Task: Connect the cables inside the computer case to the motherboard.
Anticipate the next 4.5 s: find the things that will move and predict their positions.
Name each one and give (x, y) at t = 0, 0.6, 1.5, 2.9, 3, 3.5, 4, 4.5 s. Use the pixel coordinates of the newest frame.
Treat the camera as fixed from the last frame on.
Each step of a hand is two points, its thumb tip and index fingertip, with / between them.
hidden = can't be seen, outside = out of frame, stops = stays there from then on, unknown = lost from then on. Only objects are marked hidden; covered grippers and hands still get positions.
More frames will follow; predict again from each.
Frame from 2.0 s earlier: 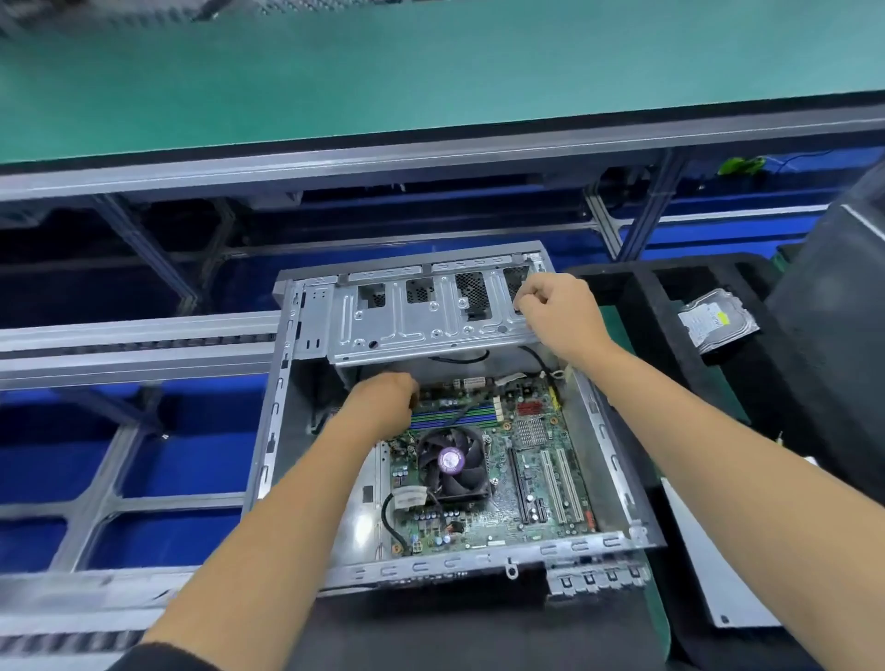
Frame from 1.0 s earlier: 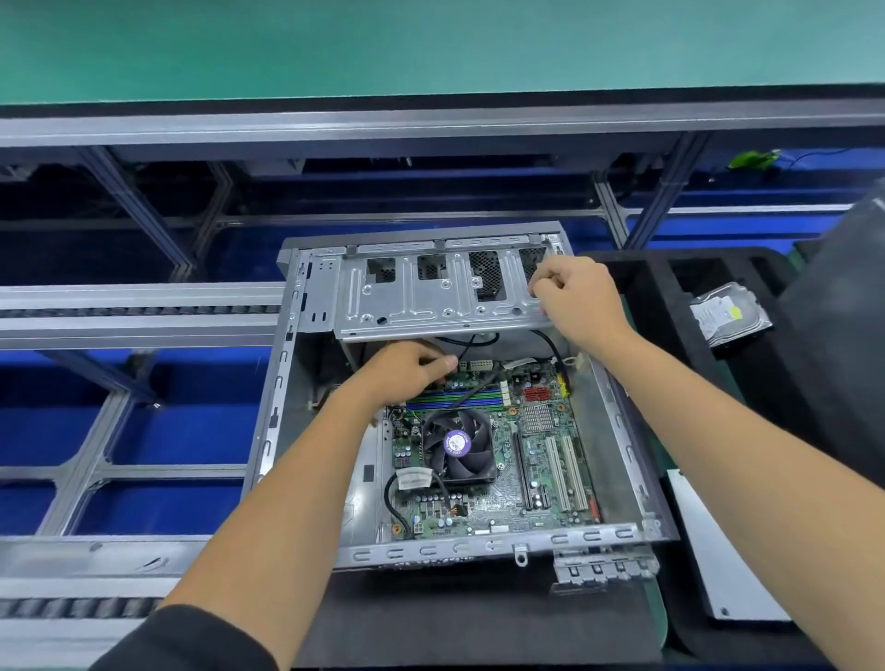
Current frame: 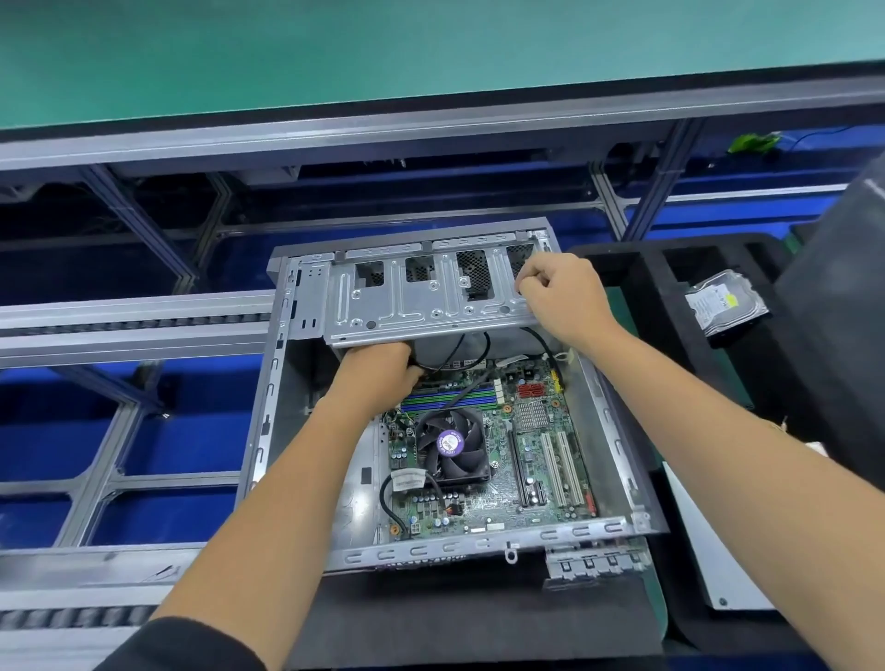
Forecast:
long black cable: (539, 340) (539, 340) (453, 350) (489, 343) (495, 323) (491, 308) (534, 307) (511, 363)
left hand: (417, 361)/(397, 370) (416, 366)/(413, 377) (386, 366)/(392, 377) (477, 360)/(469, 384) (481, 343)/(479, 369) (461, 327)/(472, 351) (502, 402)/(507, 416) (541, 461)/(552, 465)
right hand: (533, 275)/(516, 284) (460, 377)/(464, 373) (515, 363)/(516, 357) (495, 353)/(509, 372) (496, 364)/(501, 375) (482, 418)/(497, 420) (485, 376)/(486, 373) (535, 283)/(531, 298)

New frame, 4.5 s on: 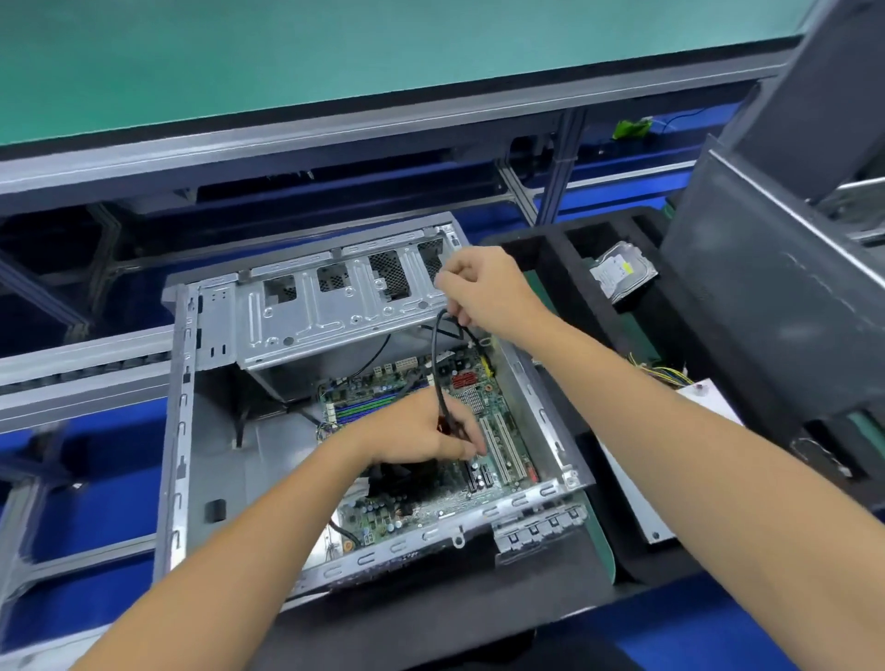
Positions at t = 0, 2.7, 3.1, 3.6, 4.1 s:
long black cable: (436, 357) hidden hidden hidden (480, 400)

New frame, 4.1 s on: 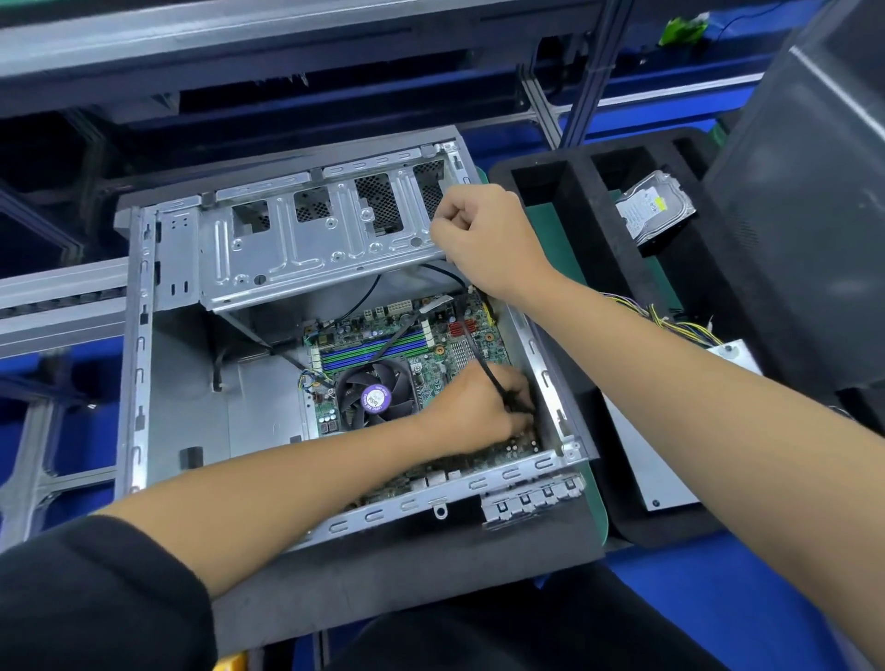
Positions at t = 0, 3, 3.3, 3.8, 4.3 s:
left hand: (528, 406)/(521, 404) (512, 416)/(527, 418) (522, 431)/(532, 417) (518, 421)/(527, 414) (536, 427)/(512, 417)

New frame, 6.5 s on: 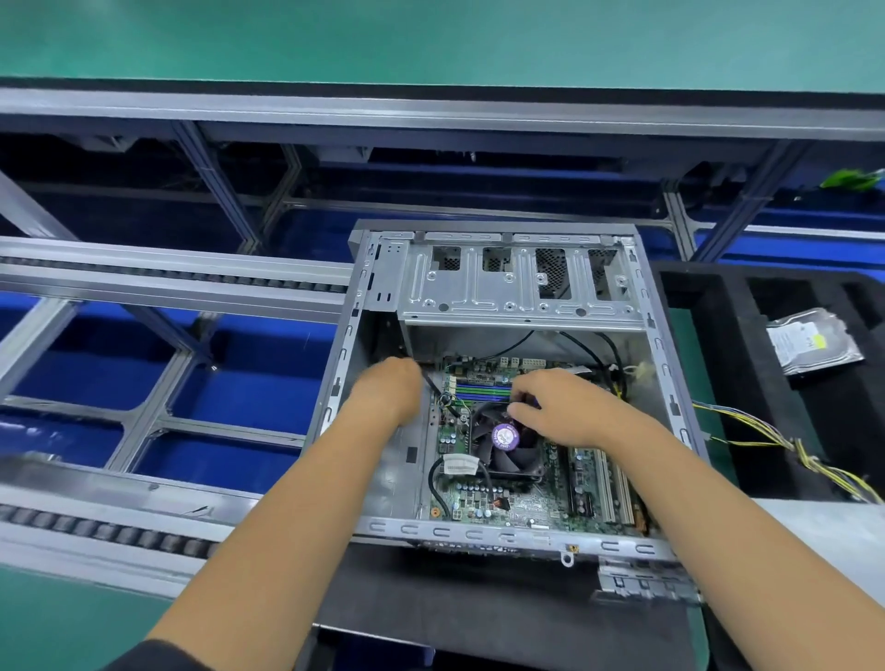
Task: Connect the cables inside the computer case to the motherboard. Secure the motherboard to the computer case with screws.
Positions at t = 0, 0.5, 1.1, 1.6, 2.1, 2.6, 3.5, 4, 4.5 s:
green motherboard with cooling fan: (534, 447) (534, 447) (534, 447) (536, 448) (537, 447) (534, 449) (553, 447) stops
left hand: (395, 386)/(403, 379) (383, 379)/(390, 369) (436, 374)/(444, 363) (415, 365)/(433, 381) (443, 367)/(468, 361) (417, 401)/(429, 388) (472, 381)/(442, 354) (475, 372)/(455, 367) (696, 286)/(685, 294)
right hand: (508, 402)/(518, 410) (535, 376)/(559, 401) (560, 376)/(561, 386) (496, 479)/(489, 400) (504, 479)/(494, 408) (502, 480)/(486, 399) (568, 371)/(581, 382) (551, 382)/(554, 376) (748, 293)/(734, 306)

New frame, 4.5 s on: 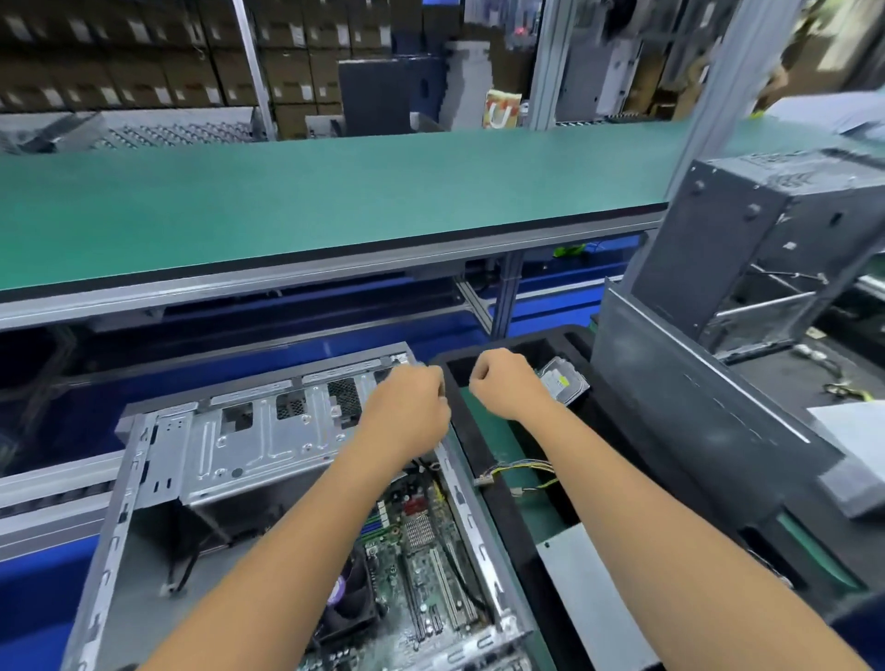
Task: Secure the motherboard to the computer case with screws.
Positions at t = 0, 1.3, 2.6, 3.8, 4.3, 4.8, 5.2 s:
orange and black screwdriver: hidden (521, 330) (599, 353) (583, 290) (589, 279) (662, 288) (616, 441)
grey power supply with yellow wires: (608, 595) (608, 595) (619, 589) (528, 445) (542, 438) (562, 434) (562, 434)
left hand: (435, 388)/(432, 395) (510, 421)/(512, 423) (665, 506)/(605, 530) (569, 388)/(525, 394) (566, 383)/(526, 400) (551, 394)/(552, 407) (599, 561)/(603, 572)
right hand: (480, 376)/(477, 388) (514, 310)/(520, 323) (596, 341)/(599, 347) (577, 280)/(582, 287) (583, 264)/(588, 270) (660, 261)/(665, 271) (617, 436)/(631, 438)

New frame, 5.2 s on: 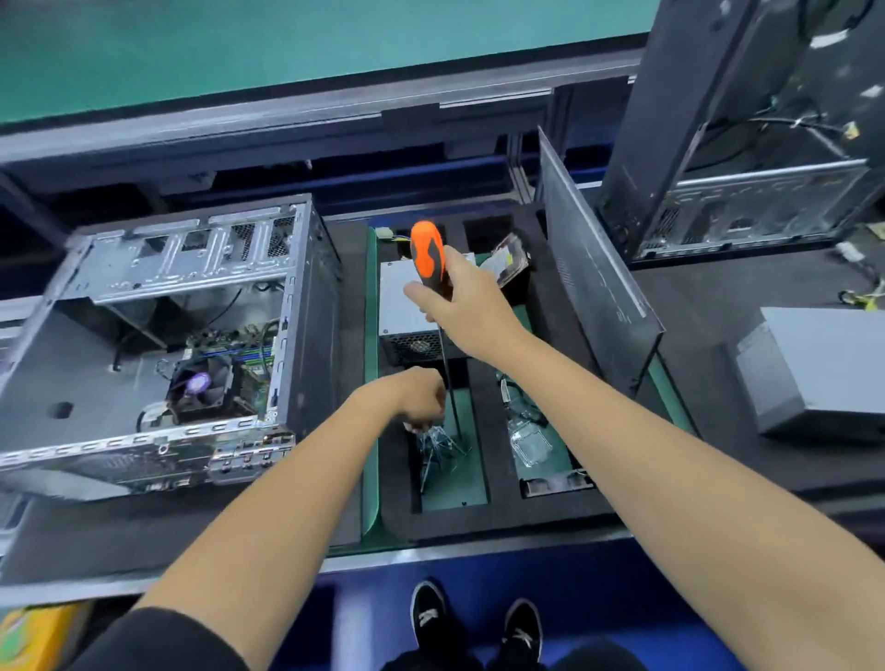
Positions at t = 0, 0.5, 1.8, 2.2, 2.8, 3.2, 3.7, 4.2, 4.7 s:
orange and black screwdriver: (437, 297) (453, 316) (378, 64) (101, 1) outside (22, 140) (22, 144) stops
left hand: (430, 413)/(427, 421) (437, 441)/(444, 435) (417, 305)/(417, 308) (191, 261)/(186, 268) (130, 342)/(119, 338) (141, 339)/(139, 344) (149, 343)/(132, 345) (142, 335)/(122, 339) (139, 337)/(133, 338)
right hand: (408, 284)/(432, 290) (429, 305)/(452, 311) outside/(349, 18) outside outside outside/(3, 101) outside/(2, 111) outside/(1, 105) outside/(1, 117)

